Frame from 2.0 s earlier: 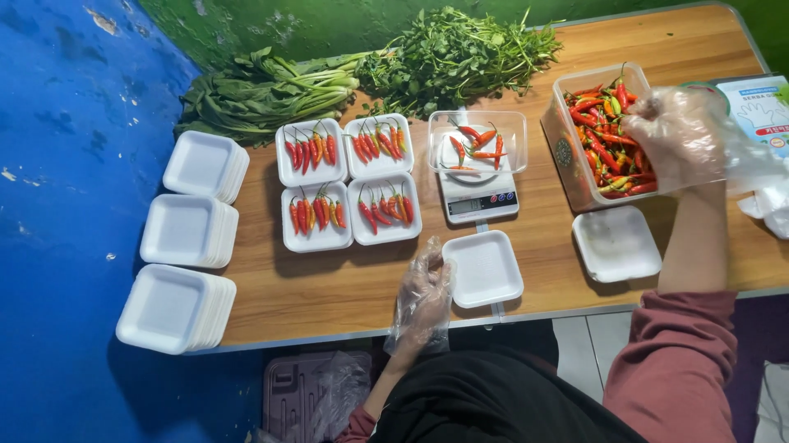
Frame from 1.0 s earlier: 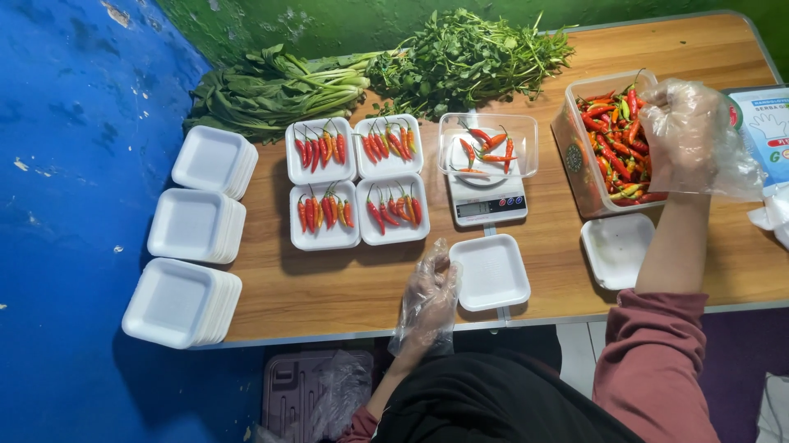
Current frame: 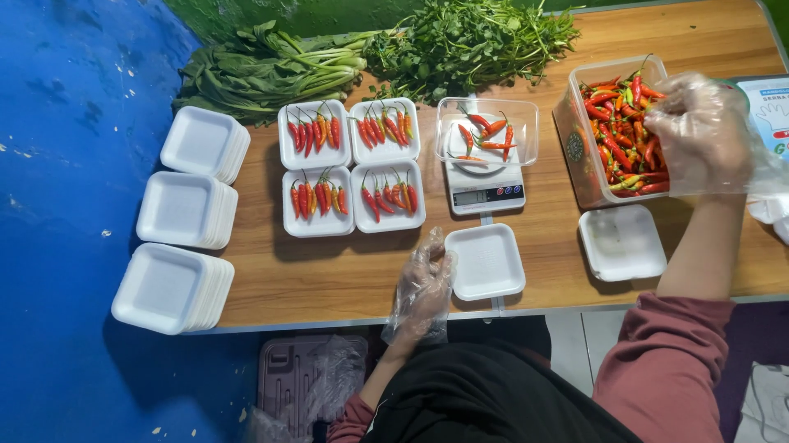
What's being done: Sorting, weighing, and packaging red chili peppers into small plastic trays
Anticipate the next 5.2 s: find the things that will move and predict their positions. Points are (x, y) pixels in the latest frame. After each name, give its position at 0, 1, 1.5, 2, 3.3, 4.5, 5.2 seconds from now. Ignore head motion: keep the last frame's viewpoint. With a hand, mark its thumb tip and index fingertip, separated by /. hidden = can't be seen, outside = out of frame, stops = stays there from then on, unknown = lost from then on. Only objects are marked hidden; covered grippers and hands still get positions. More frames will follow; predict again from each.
white foam tray: (485, 262) (485, 262) (485, 262) (485, 262) (495, 300) (474, 101) (405, 82)
orange chili pepper: hidden hidden (583, 83) (491, 137) stops
orange-red chili pepper: (493, 145) (493, 145) (493, 145) (493, 145) (493, 145) hidden (398, 112)
left hand: (451, 256)/(437, 230) (452, 254)/(442, 236) (450, 255)/(438, 231) (448, 257)/(436, 231) (480, 285)/(463, 270) (449, 116)/(430, 94) (393, 91)/(369, 75)
right hand: (649, 121)/(660, 93) (628, 81)/(627, 92) (599, 74)/(620, 62) (550, 127)/(556, 113) (505, 142)/(508, 131) (456, 117)/(472, 102) (489, 115)/(494, 96)

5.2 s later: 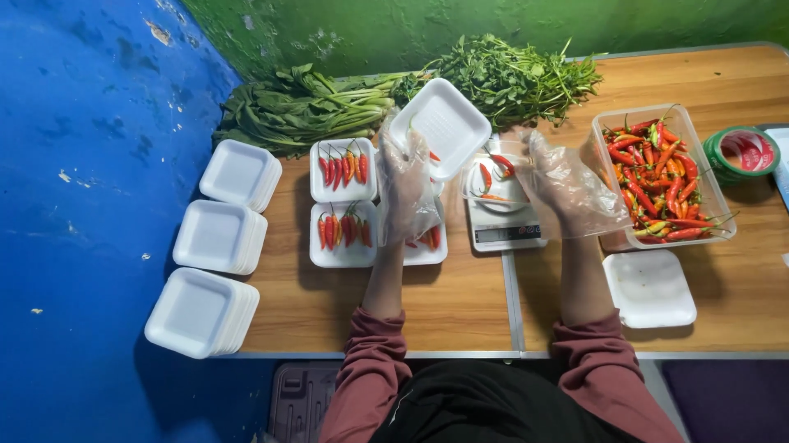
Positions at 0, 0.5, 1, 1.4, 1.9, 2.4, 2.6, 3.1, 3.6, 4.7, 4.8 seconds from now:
white foam tray: (440, 128) (456, 131) (495, 137) (481, 134) (448, 123) (480, 138) (492, 141) (458, 131) (461, 135) (455, 138) (447, 134)
orange-red chili pepper: (430, 154) (444, 156) (467, 148) (455, 145) (420, 139) (455, 147) (467, 152) (430, 143) (432, 146) (431, 151) (421, 147)
red chili pepper: (502, 164) (534, 118) (475, 145) (463, 147) (432, 143) (463, 148) (456, 146) (439, 140) (441, 143) (437, 144) (428, 141)
curved red chili pepper: (485, 176) (485, 176) (486, 176) (486, 177) (487, 177) (519, 130) (487, 142) (446, 135) (450, 137) (447, 140) (437, 136)
plump orange-red chili pepper: (522, 169) (522, 169) (522, 169) (522, 169) (522, 169) (522, 169) (522, 169) (522, 169) (542, 126) (458, 146) (449, 142)
left hand: (429, 136)/(406, 120) (440, 135)/(420, 116) (477, 140)/(463, 122) (470, 141)/(452, 119) (430, 130)/(413, 113) (472, 140)/(453, 123) (490, 147)/(469, 129) (461, 136)/(445, 124) (457, 139)/(448, 128) (462, 139)/(445, 129) (454, 135)/(436, 129)
right hand: (518, 157)/(523, 139) (536, 135)/(547, 119) (485, 159)/(482, 155) (495, 158)/(497, 140) (485, 178)/(483, 166) (516, 140)/(523, 130) (490, 154)/(493, 151) (530, 146)/(525, 133) (539, 134)/(538, 126) (525, 148)/(527, 136) (522, 164)/(511, 156)

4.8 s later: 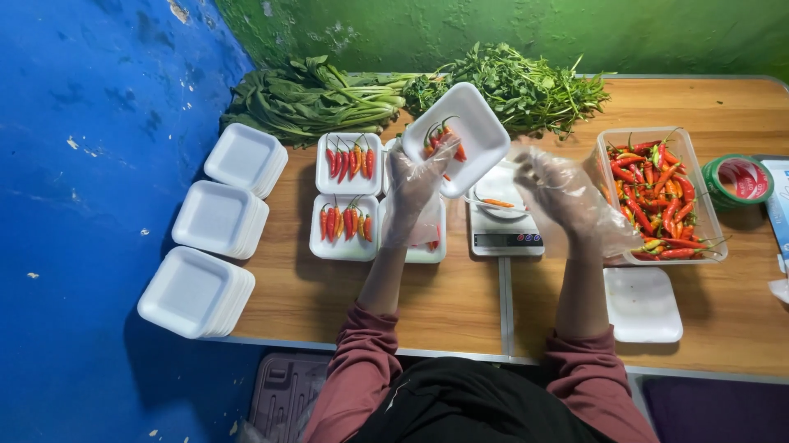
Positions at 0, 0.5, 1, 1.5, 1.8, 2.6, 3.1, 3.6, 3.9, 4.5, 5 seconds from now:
white foam tray: (456, 139) (453, 137) (453, 137) (481, 161) (498, 175) (491, 167) (477, 152) (479, 155) (477, 157) (491, 171) (495, 174)
orange chili pepper: (529, 191) (529, 191) (529, 191) (529, 191) (529, 191) (529, 191) (529, 191) (536, 177) (541, 168) (516, 165) (513, 168)
slender red chili pepper: (534, 198) (534, 198) (534, 198) (534, 198) (534, 198) (534, 198) (534, 198) (540, 182) (543, 173) hidden hidden
orange-red chili pepper: (429, 150) (425, 150) (425, 150) (456, 164) (477, 175) (468, 170) (446, 156) (447, 159) (447, 162) (467, 173) (470, 174)
red chili pepper: (436, 144) (434, 144) (433, 144) (465, 160) (468, 161) (476, 166) (455, 156) (455, 158) (456, 160) (475, 170) (478, 172)
curved red chili pepper: (446, 140) (442, 140) (442, 140) (474, 157) (477, 159) (484, 163) (464, 149) (467, 151) (467, 153) (486, 167) (489, 169)
plump orange-red chili pepper: (457, 148) (454, 147) (454, 147) (480, 168) (498, 180) (494, 168) (474, 156) (475, 158) (476, 162) (494, 176) (497, 178)
thin orange chili pepper: (497, 203) (507, 189) (518, 174) (529, 158) (521, 160) (500, 164) (483, 153) (484, 156) (483, 158) (503, 175) (506, 178)
left hand: (464, 141)/(446, 133) (458, 141)/(439, 132) (459, 142)/(440, 133) (488, 158)/(472, 150) (507, 172)/(487, 164) (493, 166)/(481, 155) (479, 155)/(465, 141) (480, 158)/(467, 141) (486, 160)/(471, 146) (514, 178)/(494, 166) (516, 178)/(497, 162)
right hand: (525, 175)/(516, 166) (475, 195)/(473, 190) (488, 194)/(474, 183) (532, 147)/(527, 149) (521, 150)/(515, 151) (508, 165)/(514, 145) (552, 160)/(548, 155) (514, 186)/(517, 177) (526, 180)/(529, 169) (522, 172)/(526, 163) (518, 175)/(530, 150)

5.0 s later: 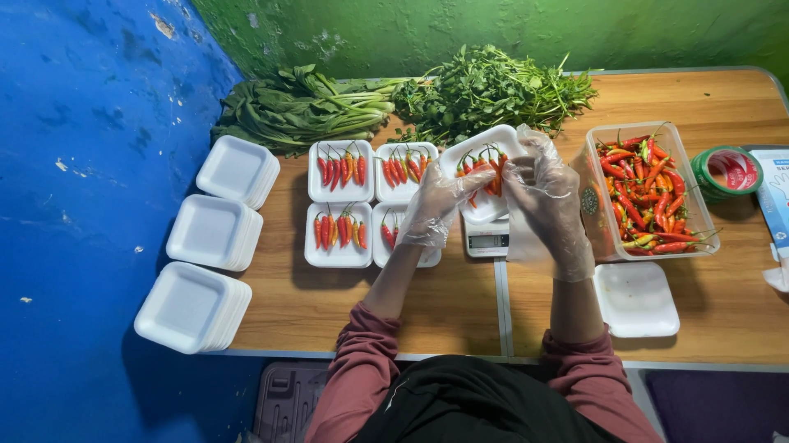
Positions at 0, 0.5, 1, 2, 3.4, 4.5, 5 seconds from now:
white foam tray: (486, 172) (486, 173) (489, 176) (482, 179) (405, 158) (406, 168) (406, 168)
white foam tray: (180, 306) (180, 306) (180, 306) (180, 306) (176, 296) (483, 290) (533, 307)
orange chili pepper: (503, 166) (505, 173) (505, 176) (496, 178) (411, 162) (415, 170) (415, 170)
slender red chili pepper: hidden hidden hidden (505, 179) (420, 162) (423, 171) (423, 171)
orange-red chili pepper: (461, 174) (463, 175) (466, 179) (457, 173) (387, 158) (385, 168) (385, 168)
red chili pepper: (469, 171) (470, 172) (473, 175) (463, 188) (392, 158) (391, 169) (391, 169)
curved red chili pepper: (480, 167) (481, 169) (485, 172) (472, 182) (399, 158) (400, 168) (400, 168)
plump orange-red chili pepper: (488, 176) (490, 178) (493, 181) (481, 183) (405, 159) (404, 171) (404, 171)
thin orange chili pepper: (497, 176) (498, 178) (501, 182) (489, 182) (409, 159) (409, 172) (409, 172)
left hand: (507, 175)/(488, 160) (502, 176)/(484, 161) (496, 179)/(476, 170) (457, 160)/(463, 155) (226, 302)/(215, 299) (473, 329)/(488, 328) (520, 312)/(506, 308)
right hand: (509, 172)/(520, 147) (512, 170)/(528, 146) (506, 175)/(516, 168) (514, 171)/(526, 146) (409, 146)/(417, 149) (511, 302)/(500, 300) (603, 250)/(596, 225)

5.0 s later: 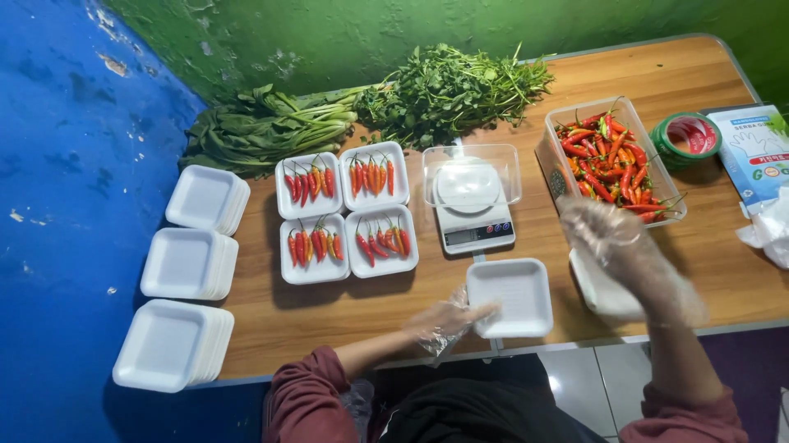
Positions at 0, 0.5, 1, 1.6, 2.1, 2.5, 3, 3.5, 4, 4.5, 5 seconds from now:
white foam tray: (509, 298) (505, 301) (498, 299) (493, 299) (487, 291) (483, 283) (483, 290) (485, 310) (482, 307) (475, 294) (478, 293)
small bunch of red and orange chilies: hidden hidden hidden (579, 165) (610, 152) (503, 161) (458, 173) stops
long red chili pepper: hidden hidden hidden hidden hidden (496, 180) (454, 188) stops
left hand: (497, 305)/(487, 302) (489, 308)/(484, 316) (487, 304)/(491, 303) (481, 306)/(487, 301) (476, 299)/(486, 293) (479, 297)/(472, 285) (487, 304)/(475, 296) (470, 316)/(476, 315) (467, 313)/(468, 311) (464, 300)/(458, 299) (465, 299)/(459, 299)
right hand: (569, 232)/(559, 208) (565, 162)/(563, 157) (561, 162)/(563, 169) (570, 172)/(578, 167) (600, 136)/(619, 123) (491, 153)/(502, 135) (492, 142)/(495, 110) (570, 160)/(569, 139) (515, 167)/(506, 157) (642, 121)/(642, 107) (611, 123)/(624, 115)

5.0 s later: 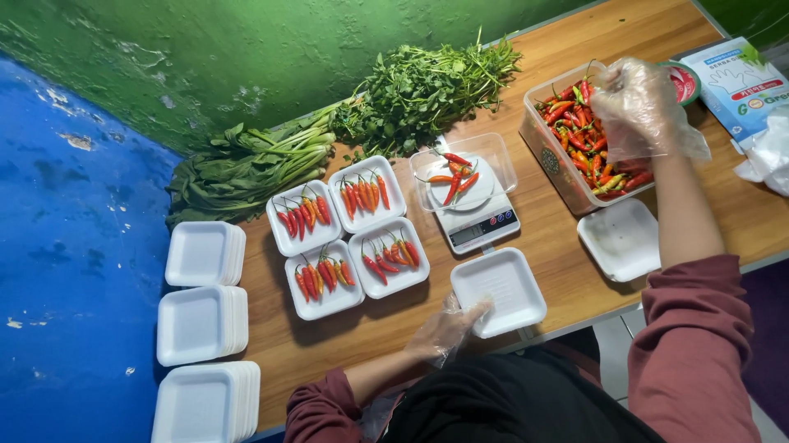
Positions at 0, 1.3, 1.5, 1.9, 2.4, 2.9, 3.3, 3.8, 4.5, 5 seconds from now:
white foam tray: (498, 292) (497, 292) (496, 294) (495, 294) (495, 291) (495, 295) (479, 279) (462, 271) stops
long red chili pepper: (452, 190) (452, 190) (452, 190) (452, 190) (445, 193) (461, 159) (458, 207) (454, 272) (456, 284) (453, 286)
small red chili pepper: (589, 94) (473, 183) (473, 183) (473, 161) hidden hidden hidden (459, 269) (457, 272) (459, 277)
short red chili pepper: (469, 182) (469, 182) (469, 182) (469, 182) (469, 182) (469, 182) (460, 186) (469, 267) (467, 272) (468, 278)
left hand: (488, 302)/(480, 301) (487, 300)/(480, 313) (476, 317)/(490, 303) (466, 319)/(486, 304) (467, 315)/(485, 300) (482, 310)/(472, 304) (490, 287)/(464, 282) (454, 290)/(440, 268) (469, 295)/(450, 266) (452, 270)/(445, 273)
right hand: (594, 91)/(605, 81) (569, 102)/(567, 88) (504, 158)/(500, 148) (472, 170)/(473, 157) (427, 177)/(448, 167) (455, 168)/(443, 152) (447, 189)/(444, 174) (451, 283)/(446, 246) (451, 279)/(454, 237) (455, 286)/(458, 243)

